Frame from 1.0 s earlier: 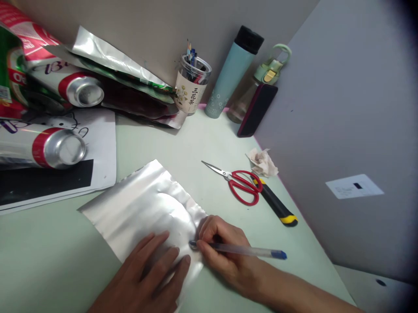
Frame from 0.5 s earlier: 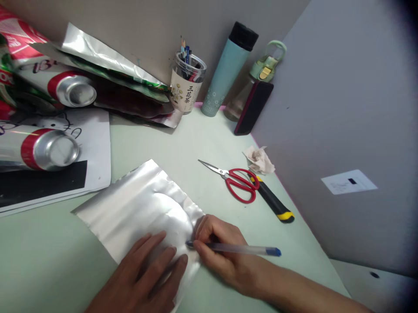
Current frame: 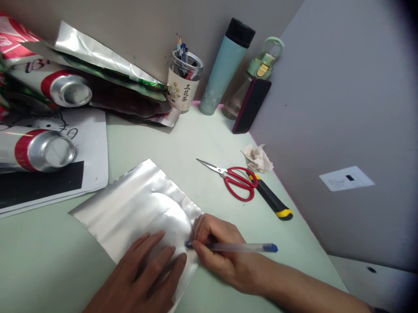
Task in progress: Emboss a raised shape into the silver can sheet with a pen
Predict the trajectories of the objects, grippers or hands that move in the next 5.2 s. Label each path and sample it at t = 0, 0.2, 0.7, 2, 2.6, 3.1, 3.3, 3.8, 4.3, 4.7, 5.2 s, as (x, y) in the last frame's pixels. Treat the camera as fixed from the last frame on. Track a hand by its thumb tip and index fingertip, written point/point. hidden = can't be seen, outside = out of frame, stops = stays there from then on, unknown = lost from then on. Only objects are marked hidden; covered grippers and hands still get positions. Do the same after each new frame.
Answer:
clear ballpoint pen with blue end: (232, 247) (233, 247) (236, 236) (234, 251) (235, 251) (233, 248) (233, 248) (233, 247) (231, 243) (231, 244) (232, 247)
right hand: (194, 246)/(209, 250) (196, 246)/(209, 250) (200, 238)/(210, 245) (197, 243)/(209, 249) stops

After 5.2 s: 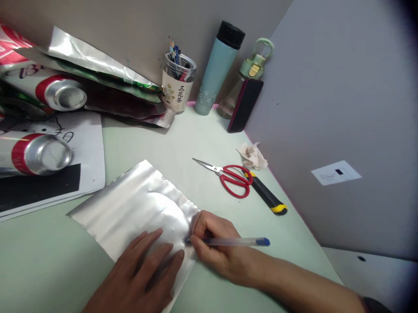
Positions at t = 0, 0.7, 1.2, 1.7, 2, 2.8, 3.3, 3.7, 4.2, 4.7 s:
clear ballpoint pen with blue end: (227, 242) (228, 242) (229, 243) (227, 241) (228, 241) (227, 243) (227, 208) (227, 207) (227, 209) (220, 224)
left hand: (175, 283)/(181, 258) (174, 283)/(181, 258) (175, 283)/(181, 257) (170, 278)/(181, 256) (174, 283)/(181, 257) (171, 280)/(180, 257) (176, 280)/(181, 257) (171, 275)/(180, 255) (162, 271)/(181, 259) (169, 275)/(181, 259)
right hand: (193, 240)/(206, 245) (193, 239)/(205, 244) (195, 239)/(207, 244) (192, 239)/(204, 243) (193, 239)/(206, 243) (194, 239)/(207, 245) (202, 212)/(212, 219) (205, 214)/(211, 217) (200, 226)/(209, 220) (193, 239)/(204, 236)

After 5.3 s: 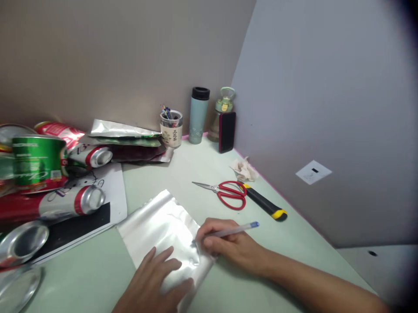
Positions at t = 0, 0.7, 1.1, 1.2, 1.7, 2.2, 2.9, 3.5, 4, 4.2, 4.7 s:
clear ballpoint pen with blue end: (226, 232) (204, 206) (199, 203) (199, 205) (198, 208) (196, 209) (195, 212) (194, 212) (194, 217) stops
left hand: (163, 283)/(186, 282) (166, 285)/(160, 233) (173, 290)/(158, 228) (173, 290)/(158, 228) (171, 284)/(159, 227) (168, 287)/(158, 227) (167, 287)/(161, 227) (165, 285)/(160, 228) (162, 284)/(160, 228) stops
right hand: (201, 242)/(198, 245) (182, 215)/(186, 219) (178, 207)/(187, 211) (177, 209)/(186, 213) (175, 211)/(184, 216) (173, 212)/(183, 216) (171, 214)/(180, 219) (175, 216)/(179, 218) (175, 218)/(180, 220) stops

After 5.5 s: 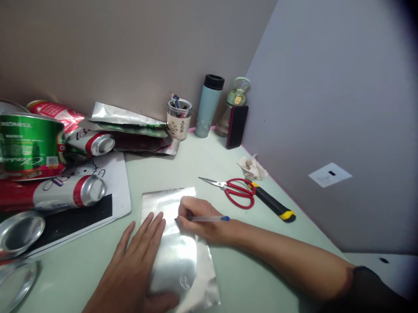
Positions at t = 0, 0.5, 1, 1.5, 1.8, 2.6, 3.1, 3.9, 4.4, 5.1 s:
clear ballpoint pen with blue end: (202, 218) (202, 221) (202, 225) (202, 228) (202, 230) (203, 235) (203, 240) (204, 245) (205, 249) (206, 256)
left hand: (166, 283)/(167, 224) (164, 285)/(166, 225) (164, 285)/(165, 225) (166, 285)/(167, 225) (162, 286)/(168, 226) (158, 284)/(168, 227) (158, 286)/(169, 227) (156, 288)/(169, 228) stops
right hand: (181, 221)/(188, 222) (180, 224)/(188, 224) (178, 230)/(188, 227) (179, 235)/(190, 231) (179, 239)/(190, 233) (179, 245)/(191, 239) (179, 250)/(191, 244) (180, 255)/(193, 249) (180, 261)/(194, 253) (182, 271)/(196, 260)

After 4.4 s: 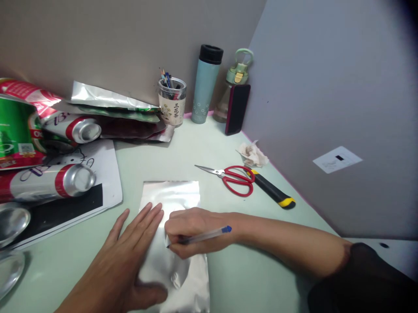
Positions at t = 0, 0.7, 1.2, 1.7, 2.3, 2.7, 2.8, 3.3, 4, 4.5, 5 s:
clear ballpoint pen with blue end: (199, 237) (200, 244) (201, 248) (201, 249) (202, 252) (202, 254) (202, 254) (202, 254) (207, 195) (228, 180) (215, 207)
left hand: (150, 272)/(164, 216) (150, 273)/(165, 216) (151, 274)/(164, 216) (149, 276)/(165, 216) (151, 280)/(166, 217) (151, 279)/(166, 216) (151, 279)/(166, 217) (151, 279)/(166, 217) (149, 281)/(165, 217) (155, 293)/(168, 216) (155, 291)/(168, 214)
right hand: (173, 249)/(187, 242) (175, 260)/(189, 249) (176, 264)/(189, 255) (177, 266)/(190, 257) (180, 273)/(193, 262) (182, 275)/(194, 265) (182, 275)/(194, 265) (182, 278)/(194, 265) (189, 204)/(197, 201) (205, 176)/(207, 186) (181, 221)/(189, 219)

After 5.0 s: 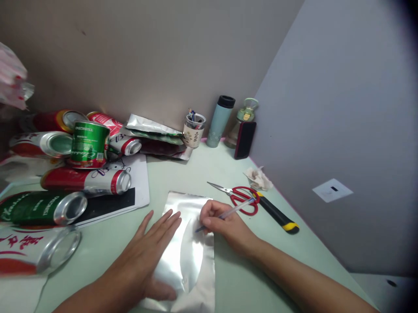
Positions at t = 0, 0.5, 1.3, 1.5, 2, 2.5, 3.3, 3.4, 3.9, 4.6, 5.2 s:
clear ballpoint pen with blue end: (226, 214) (220, 217) (220, 223) (219, 224) (218, 227) (217, 229) (216, 233) (216, 232) (214, 236) (213, 241) (213, 245)
left hand: (164, 292)/(183, 221) (168, 296)/(183, 220) (176, 294)/(180, 221) (169, 296)/(183, 220) (166, 290)/(180, 221) (163, 292)/(180, 224) (166, 283)/(181, 222) (166, 283)/(180, 222) (162, 289)/(181, 224) (164, 285)/(181, 223) (166, 281)/(181, 221)
right hand: (200, 220)/(204, 222) (197, 214)/(200, 216) (196, 220)/(200, 224) (195, 221)/(200, 225) (195, 223)/(199, 229) (195, 225)/(200, 230) (193, 230)/(198, 234) (193, 230)/(198, 234) (190, 236)/(196, 240) (188, 242)/(196, 245) (187, 247)/(197, 249)

